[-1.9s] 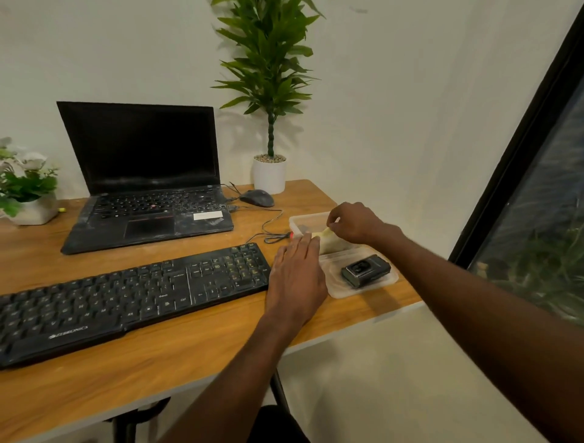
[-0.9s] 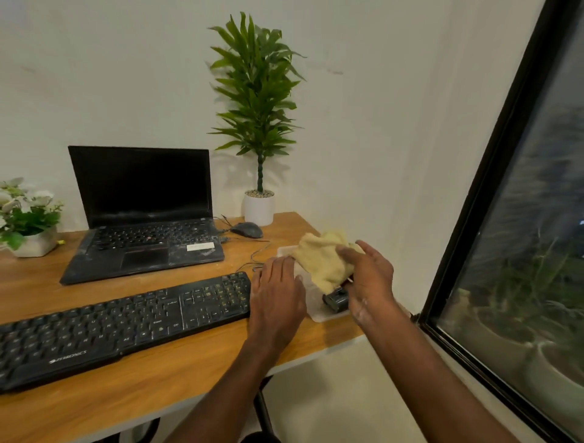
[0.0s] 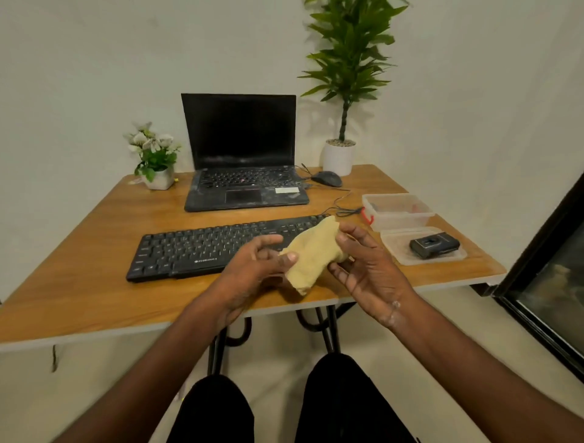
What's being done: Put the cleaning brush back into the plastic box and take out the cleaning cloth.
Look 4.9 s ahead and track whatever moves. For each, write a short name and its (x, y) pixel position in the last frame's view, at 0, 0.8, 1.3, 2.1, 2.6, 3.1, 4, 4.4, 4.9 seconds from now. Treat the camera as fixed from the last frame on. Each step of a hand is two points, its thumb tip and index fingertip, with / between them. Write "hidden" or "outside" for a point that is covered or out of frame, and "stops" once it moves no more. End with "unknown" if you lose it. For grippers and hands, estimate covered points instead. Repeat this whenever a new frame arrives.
yellow cleaning cloth: (313, 253) (309, 256) (304, 278) (307, 275) (309, 274) (311, 280) (296, 279) (301, 274) (299, 274)
left hand: (293, 251)/(285, 240) (281, 247)/(281, 237) (284, 255)/(285, 247) (272, 250)/(270, 247) (267, 236)/(276, 247) (282, 233)/(284, 262) (279, 245)/(292, 236) (289, 280)/(285, 249) (272, 276)/(287, 268)
right hand: (335, 241)/(337, 227) (334, 244)/(335, 234) (320, 260)/(322, 248) (334, 255)/(337, 251) (339, 242)/(335, 245) (332, 253)/(335, 229) (311, 267)/(304, 258) (317, 267)/(316, 253) (318, 255)/(317, 252)

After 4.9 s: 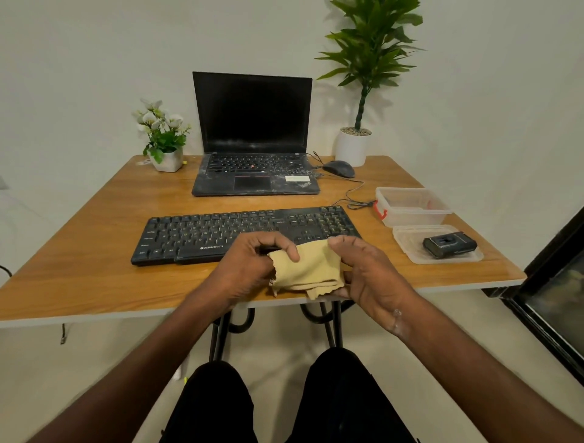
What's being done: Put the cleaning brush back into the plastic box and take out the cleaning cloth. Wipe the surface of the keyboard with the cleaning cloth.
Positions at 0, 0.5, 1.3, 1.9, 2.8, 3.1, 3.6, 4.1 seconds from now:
yellow cleaning cloth: (308, 268) (314, 252) (188, 208) (164, 216) (153, 216) (156, 209) (156, 215) (185, 213)
left hand: (279, 267)/(295, 261) (278, 263)/(303, 243) (153, 256)/(131, 203) (165, 254)/(141, 206) (164, 256)/(136, 203) (159, 257)/(134, 204) (164, 259)/(137, 205) (164, 258)/(137, 207)
right hand: (328, 249)/(327, 245) (323, 248)/(322, 241) (179, 201)/(169, 188) (160, 216)/(145, 213) (155, 216)/(142, 216) (153, 208)/(161, 207) (161, 214)/(149, 211) (179, 216)/(171, 211)

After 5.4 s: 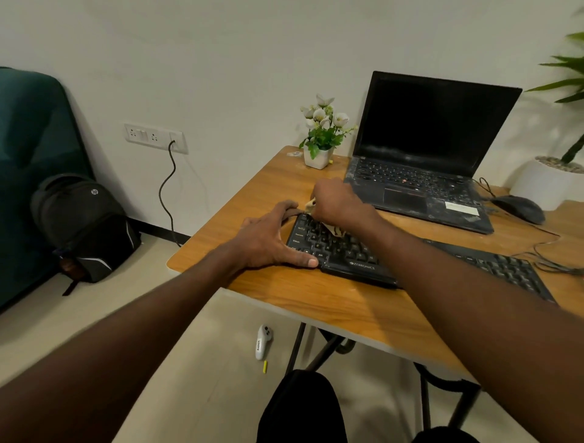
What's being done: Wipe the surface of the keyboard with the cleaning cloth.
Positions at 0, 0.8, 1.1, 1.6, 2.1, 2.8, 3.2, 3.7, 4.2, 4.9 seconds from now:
yellow cleaning cloth: (321, 217) (331, 220) (347, 233) (348, 226) (344, 222) (359, 226) (348, 226) (349, 225) (368, 233) (371, 235)
right hand: (311, 208)/(314, 199) (330, 218)/(319, 216) (333, 219)/(324, 215) (346, 222)/(333, 216) (334, 215)/(330, 207) (370, 224)/(349, 217) (356, 226)/(336, 221) (359, 225)/(347, 215) (379, 232)/(358, 223) (379, 236)/(363, 224)

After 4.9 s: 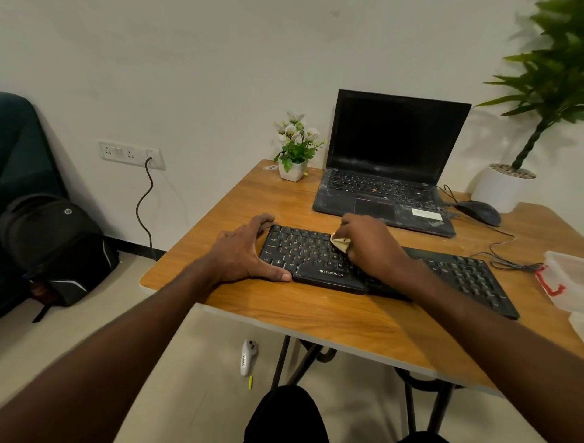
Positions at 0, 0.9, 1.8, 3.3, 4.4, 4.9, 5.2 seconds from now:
yellow cleaning cloth: (340, 243) (355, 239) (366, 241) (378, 235) (364, 246) (391, 247) (385, 248)
left hand: (291, 275)/(275, 217) (289, 275)/(274, 216) (295, 240)/(273, 212) (332, 240)/(328, 235) stops
right hand: (348, 244)/(332, 233) (350, 232)/(344, 225) (370, 242)/(359, 231) (379, 235)/(368, 226) (369, 243)/(358, 235) (389, 249)/(377, 241) (390, 250)/(375, 240)

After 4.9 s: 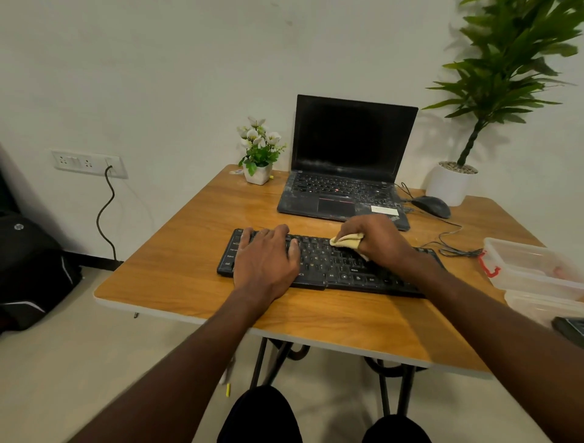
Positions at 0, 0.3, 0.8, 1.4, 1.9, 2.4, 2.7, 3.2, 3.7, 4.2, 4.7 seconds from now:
yellow cleaning cloth: (349, 242) (343, 244) (365, 243) (364, 247) (368, 243) (359, 240) (365, 250) (357, 241) (399, 242) (391, 245) (393, 244)
left hand: (294, 239)/(288, 236) (293, 239)/(287, 238) (295, 240)/(287, 236) (295, 239)/(286, 238) (295, 239)/(287, 238) (297, 242)/(287, 239) (294, 239)/(286, 237) (295, 240)/(287, 240) (311, 238)/(297, 226) (360, 248)/(340, 233) (360, 248)/(342, 235)
right hand: (346, 244)/(335, 237) (348, 245)/(334, 237) (366, 238)/(356, 226) (371, 247)/(357, 237) (374, 242)/(367, 230) (361, 239)/(353, 230) (371, 249)/(358, 234) (361, 240)/(353, 230) (404, 231)/(391, 217) (396, 249)/(387, 234) (397, 245)/(393, 234)

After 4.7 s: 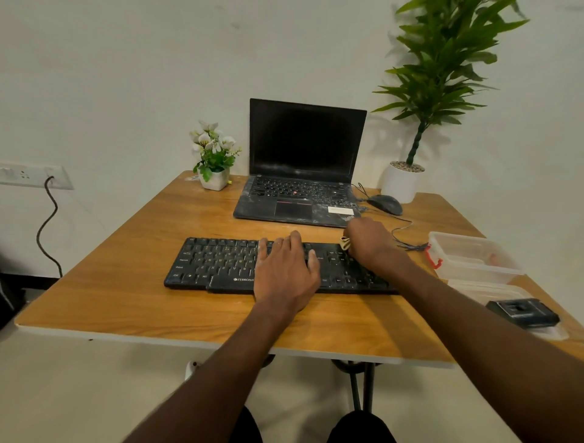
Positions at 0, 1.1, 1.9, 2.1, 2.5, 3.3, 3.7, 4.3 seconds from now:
yellow cleaning cloth: (346, 243) (349, 250) (374, 247) (377, 249) (331, 249) (377, 250) (384, 251) (387, 252)
right hand: (350, 244)/(346, 233) (355, 253)/(343, 240) (381, 249)/(368, 239) (383, 251)/(369, 240) (338, 249)/(325, 240) (384, 252)/(368, 246) (392, 251)/(387, 240) (395, 253)/(388, 245)

